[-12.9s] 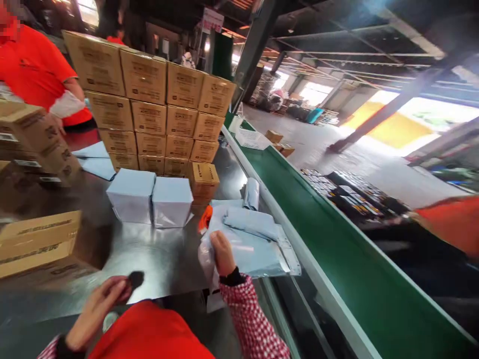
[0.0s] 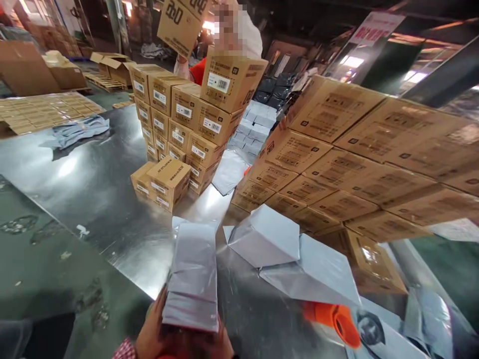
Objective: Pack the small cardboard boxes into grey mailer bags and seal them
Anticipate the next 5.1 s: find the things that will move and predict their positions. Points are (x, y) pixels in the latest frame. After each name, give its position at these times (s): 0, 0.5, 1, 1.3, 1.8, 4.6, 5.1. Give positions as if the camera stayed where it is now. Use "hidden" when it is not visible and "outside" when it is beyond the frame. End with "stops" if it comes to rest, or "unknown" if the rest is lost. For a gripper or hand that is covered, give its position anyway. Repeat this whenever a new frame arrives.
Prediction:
grey mailer bag: hidden (206, 248) (227, 341) (239, 334) (243, 331) (216, 306) (223, 307)
small cardboard box: hidden (206, 231) (228, 302) (235, 305) (228, 315) hidden hidden

